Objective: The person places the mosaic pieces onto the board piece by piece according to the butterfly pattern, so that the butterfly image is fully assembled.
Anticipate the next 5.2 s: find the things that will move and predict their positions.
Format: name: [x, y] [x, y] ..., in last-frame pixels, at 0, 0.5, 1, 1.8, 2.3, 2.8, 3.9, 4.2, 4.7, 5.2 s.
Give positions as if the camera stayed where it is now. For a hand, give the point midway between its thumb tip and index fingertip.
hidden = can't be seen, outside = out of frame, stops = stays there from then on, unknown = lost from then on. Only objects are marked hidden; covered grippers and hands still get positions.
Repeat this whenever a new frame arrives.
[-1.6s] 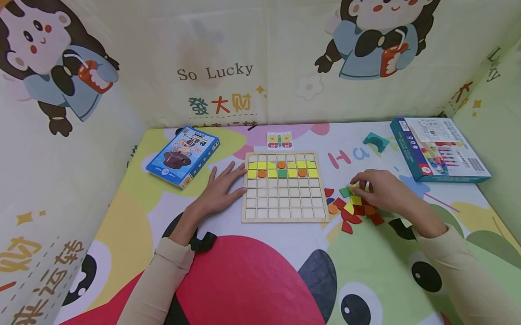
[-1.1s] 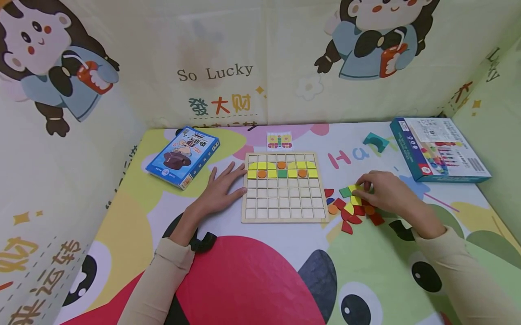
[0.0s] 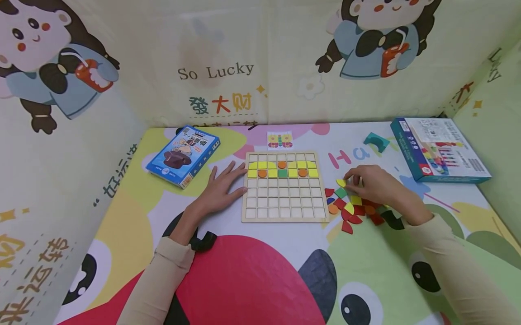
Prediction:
yellow quarter-circle tile: [341, 182] [333, 178] [274, 180] [252, 182] stops
yellow square tile: hidden hidden [362, 191] [362, 191] [362, 191] hidden [356, 186] [355, 185] [335, 181] [275, 181]
right hand: [346, 187] [337, 184] [278, 185] [253, 184] [257, 185] [302, 185] [354, 190] [359, 191] [338, 187] [279, 186]

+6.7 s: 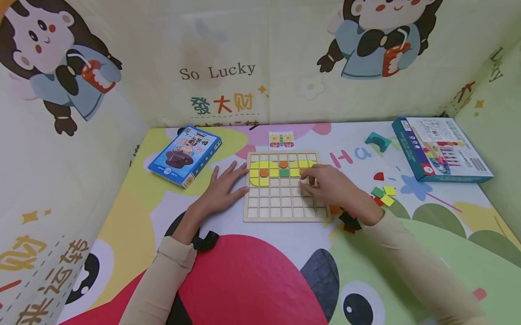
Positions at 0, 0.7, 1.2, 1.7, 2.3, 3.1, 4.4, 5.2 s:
yellow square tile: [357, 199] [357, 199] [356, 198] [355, 192] [332, 185] [278, 181] stops
right hand: [301, 186] [357, 200] [359, 201] [360, 199] [336, 192] [282, 185] [307, 182] [346, 194]

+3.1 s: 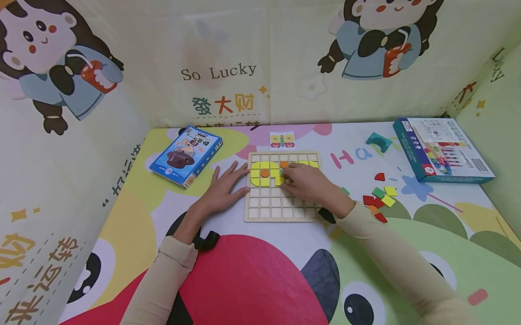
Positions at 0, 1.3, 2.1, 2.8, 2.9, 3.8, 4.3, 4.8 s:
green square tile: [345, 190] hidden [343, 192] [344, 190] [342, 187] [289, 180] stops
right hand: [282, 185] [308, 182] [347, 195] [349, 196] [347, 193] [293, 186] [288, 186] [293, 185]

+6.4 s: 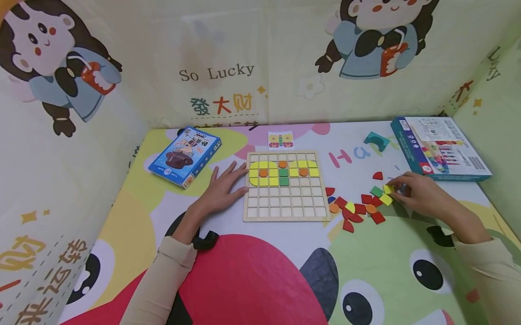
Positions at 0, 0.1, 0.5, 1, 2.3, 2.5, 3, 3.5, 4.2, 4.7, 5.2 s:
yellow square tile: [388, 190] [388, 189] [370, 184] [321, 182] [294, 181] stops
yellow square tile: [386, 200] [386, 200] [386, 200] [386, 200] [386, 200] [386, 200] [385, 199] [385, 198] [387, 197] [361, 189] [324, 185]
right hand: [392, 193] [392, 193] [372, 189] [324, 187] [296, 187] [307, 185] [357, 191] [384, 201] [388, 203] [362, 194] [325, 190]

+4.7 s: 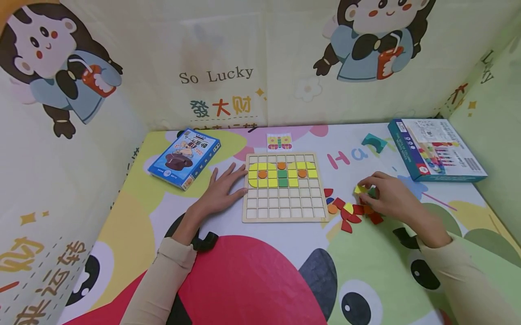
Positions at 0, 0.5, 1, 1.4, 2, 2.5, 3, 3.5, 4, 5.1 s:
yellow square tile: [359, 190] [322, 186] [306, 181] stops
right hand: [360, 195] [323, 191] [304, 184] [302, 184] [302, 185] [304, 185] [321, 182] [340, 196] [349, 209] [350, 209]

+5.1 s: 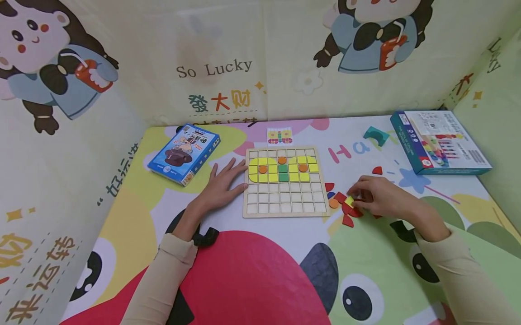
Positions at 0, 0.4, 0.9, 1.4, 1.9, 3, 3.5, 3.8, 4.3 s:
yellow quarter-circle tile: [349, 200] [350, 200] [348, 187] [348, 188] [344, 182] [313, 177] stops
right hand: [352, 204] [352, 205] [350, 192] [348, 194] [342, 188] [314, 182] [317, 180] [327, 182] [330, 191]

